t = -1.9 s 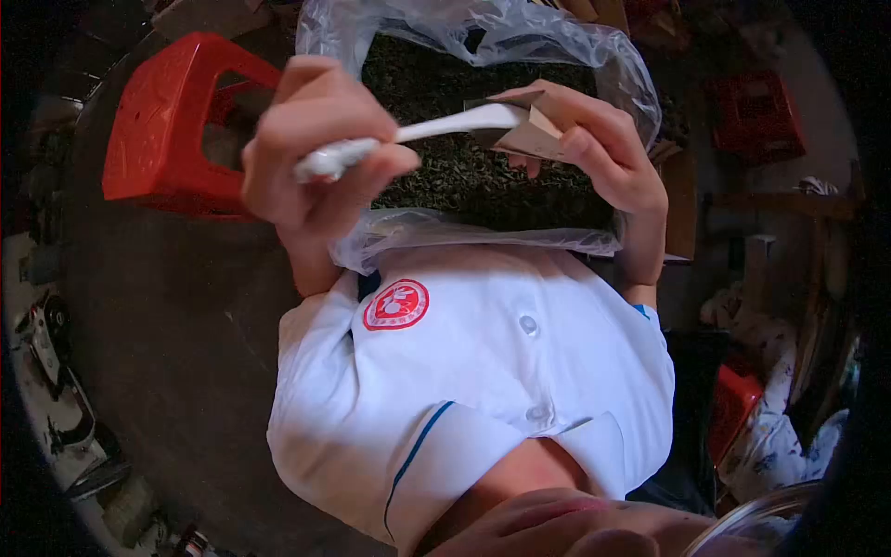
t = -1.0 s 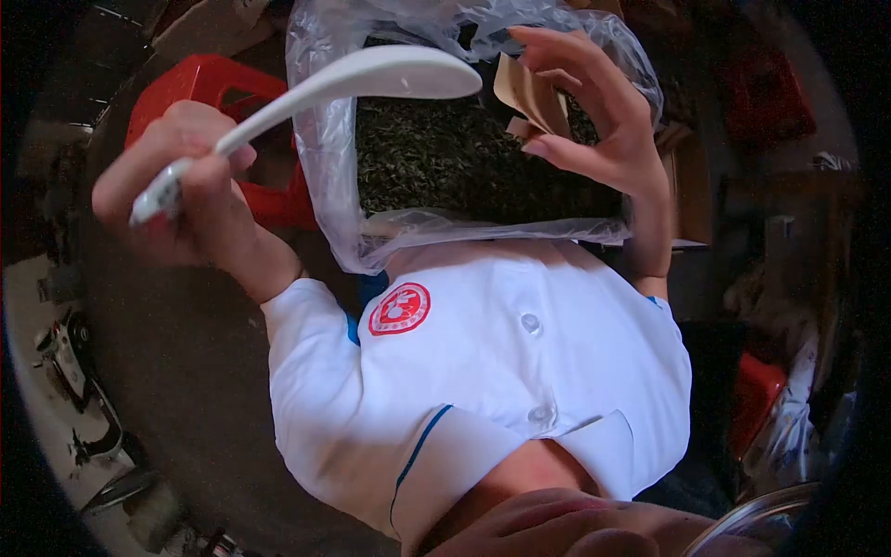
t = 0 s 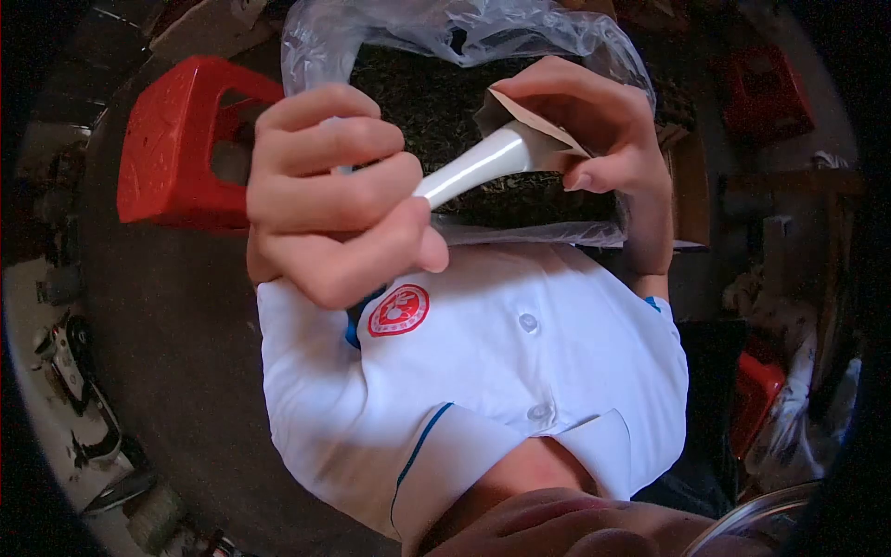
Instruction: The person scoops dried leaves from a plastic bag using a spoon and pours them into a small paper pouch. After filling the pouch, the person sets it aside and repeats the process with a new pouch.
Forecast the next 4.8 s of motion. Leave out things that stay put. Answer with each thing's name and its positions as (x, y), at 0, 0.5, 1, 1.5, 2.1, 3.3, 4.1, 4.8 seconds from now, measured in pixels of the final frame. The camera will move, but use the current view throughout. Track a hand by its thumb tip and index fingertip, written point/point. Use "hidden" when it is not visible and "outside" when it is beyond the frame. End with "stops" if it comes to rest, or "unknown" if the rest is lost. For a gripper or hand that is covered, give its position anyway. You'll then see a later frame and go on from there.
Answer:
white ceramic spoon with cartoon handle: (459, 174) (457, 179) (302, 93) (351, 144) (407, 148) (297, 126) (467, 86) (372, 104)
small brown paper pouch: (540, 136) (539, 148) (525, 143) (527, 126) (546, 137) (584, 131) (554, 123) (558, 93)
left hand: (443, 275)/(408, 222) (434, 274)/(400, 225) (207, 249)/(145, 187) (266, 299)/(204, 213) (369, 259)/(322, 188) (230, 193)/(219, 147) (464, 77)/(452, 88) (330, 85)/(333, 102)
right hand: (566, 194)/(499, 90) (546, 202)/(501, 111) (535, 192)/(502, 104) (541, 181)/(500, 87) (556, 186)/(494, 98) (585, 201)/(570, 80) (557, 185)/(550, 78) (541, 127)/(561, 49)

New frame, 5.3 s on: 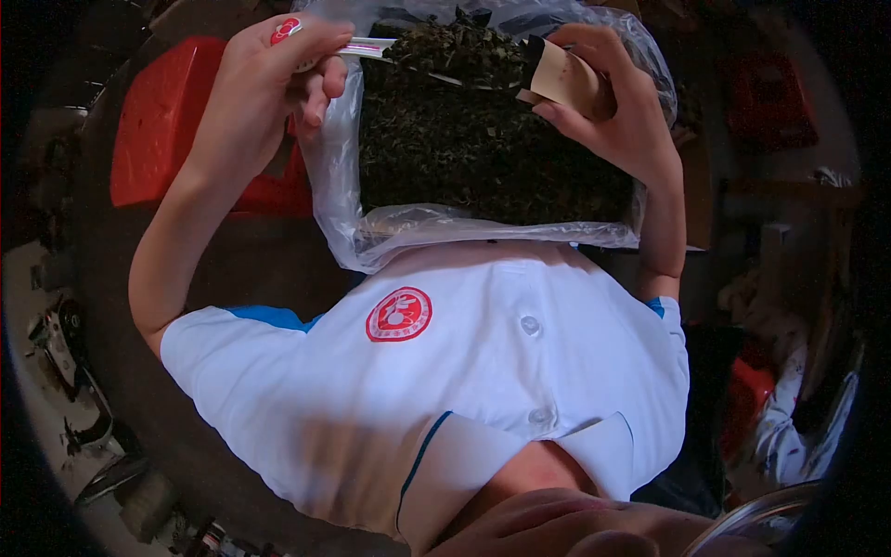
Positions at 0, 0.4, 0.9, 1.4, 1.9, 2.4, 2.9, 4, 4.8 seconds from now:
white ceramic spoon with cartoon handle: (387, 50) (402, 35) (477, 28) (490, 26) (503, 24) (519, 19) (534, 14) (414, 51) (406, 56)
small brown paper pouch: (565, 78) (567, 81) (582, 74) (564, 71) (549, 68) (552, 48) (570, 50) (560, 51) (659, 46)
left hand: (339, 25)/(339, 49) (362, 7)/(355, 32) outside unknown
right hand: (539, 108)/(548, 37) (540, 109)/(551, 41) (551, 104)/(589, 30) unknown

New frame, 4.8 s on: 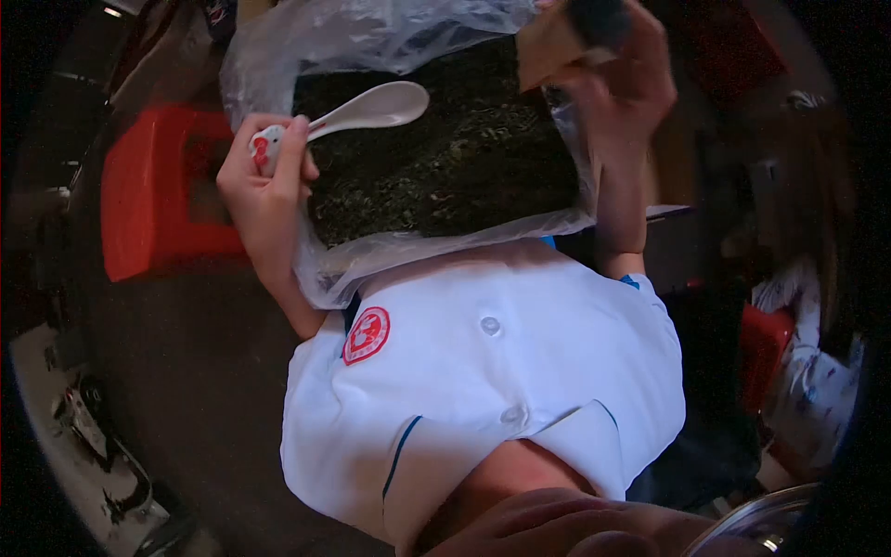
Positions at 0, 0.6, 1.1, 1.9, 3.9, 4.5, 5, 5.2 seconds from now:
white ceramic spoon with cartoon handle: (338, 118) (345, 105) (343, 113) (341, 113) (371, 109) stops
small brown paper pouch: (568, 38) (611, 104) (605, 104) (602, 104) hidden hidden hidden hidden
left hand: (298, 124)/(300, 135) (299, 107)/(301, 119) (297, 115)/(300, 128) (293, 116)/(297, 129) (336, 109)/(336, 120) (330, 109)/(330, 120) stops
right hand: (551, 65)/outside (592, 101)/(622, 100) (580, 99)/(611, 101) (585, 95)/(600, 100) outside outside outside outside

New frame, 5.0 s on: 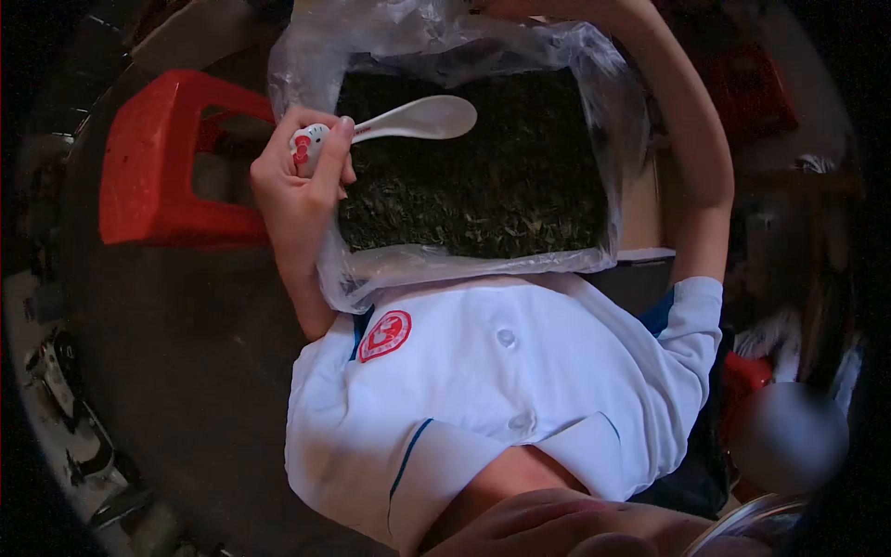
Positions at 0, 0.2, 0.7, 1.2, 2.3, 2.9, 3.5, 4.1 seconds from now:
white ceramic spoon with cartoon handle: (386, 124) (386, 123) (336, 178) (302, 194) (363, 214) (386, 231) (374, 232) (328, 57)
small brown paper pouch: hidden hidden (536, 174) (464, 158) (443, 179) (445, 186) (433, 203) (427, 100)
left hand: (344, 121)/(346, 133) (340, 122)/(342, 134) (249, 252)/(238, 232) (229, 270)/(217, 244) (337, 234)/(326, 228) (369, 260)/(356, 265) (354, 262)/(342, 261) (281, 52)/(275, 54)
right hand: (496, 14)/outside (494, 10)/outside (523, 231)/(493, 118) (474, 211)/(422, 126) (451, 220)/(403, 155) (457, 245)/(410, 150) (439, 282)/(388, 174) (530, 95)/(390, 76)

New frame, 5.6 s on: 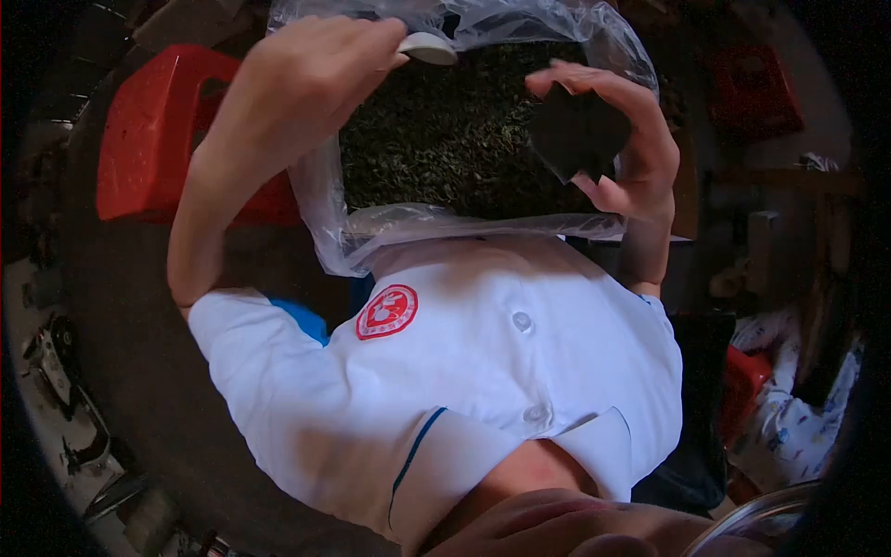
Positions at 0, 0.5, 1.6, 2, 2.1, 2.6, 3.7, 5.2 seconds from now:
white ceramic spoon with cartoon handle: (415, 46) (448, 72) (351, 70) (348, 45) (349, 43) hidden hidden hidden
small brown paper pouch: (576, 134) (660, 138) (533, 84) (513, 86) (509, 86) (512, 85) (499, 79) hidden
left hand: (387, 66)/(382, 46) (452, 59)/(440, 68) (293, 46)/(292, 73) (301, 16)/(287, 53) (301, 14)/(288, 50) outside outside unknown
right hand: (569, 177)/(578, 78) (613, 163)/(673, 91) (550, 114)/(534, 51) (526, 118)/(507, 50) (522, 120)/(504, 52) (519, 122)/(511, 54) (506, 117)/(513, 44) unknown

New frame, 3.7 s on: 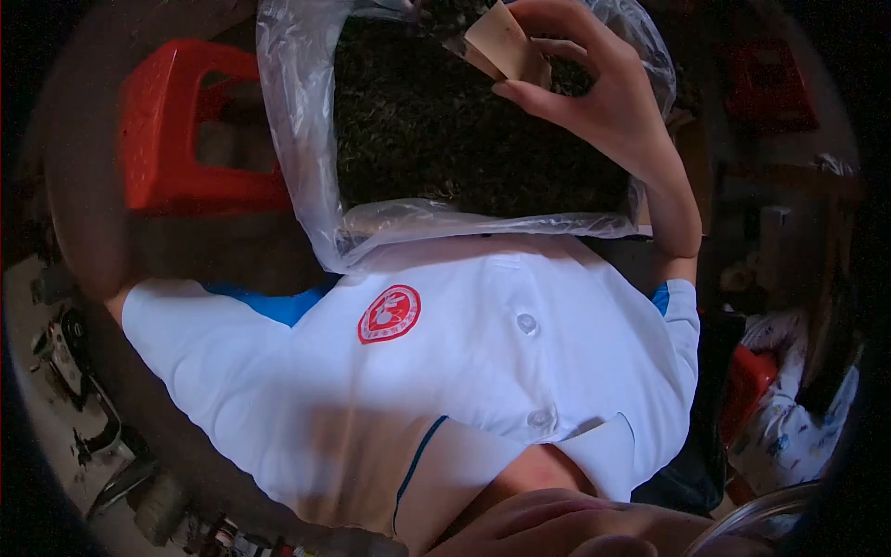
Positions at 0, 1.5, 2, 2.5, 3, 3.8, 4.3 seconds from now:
white ceramic spoon with cartoon handle: hidden hidden hidden hidden (283, 67) (339, 98) (346, 100)
small brown paper pouch: (504, 49) hidden hidden (512, 14) (716, 81) (649, 118) (644, 115)

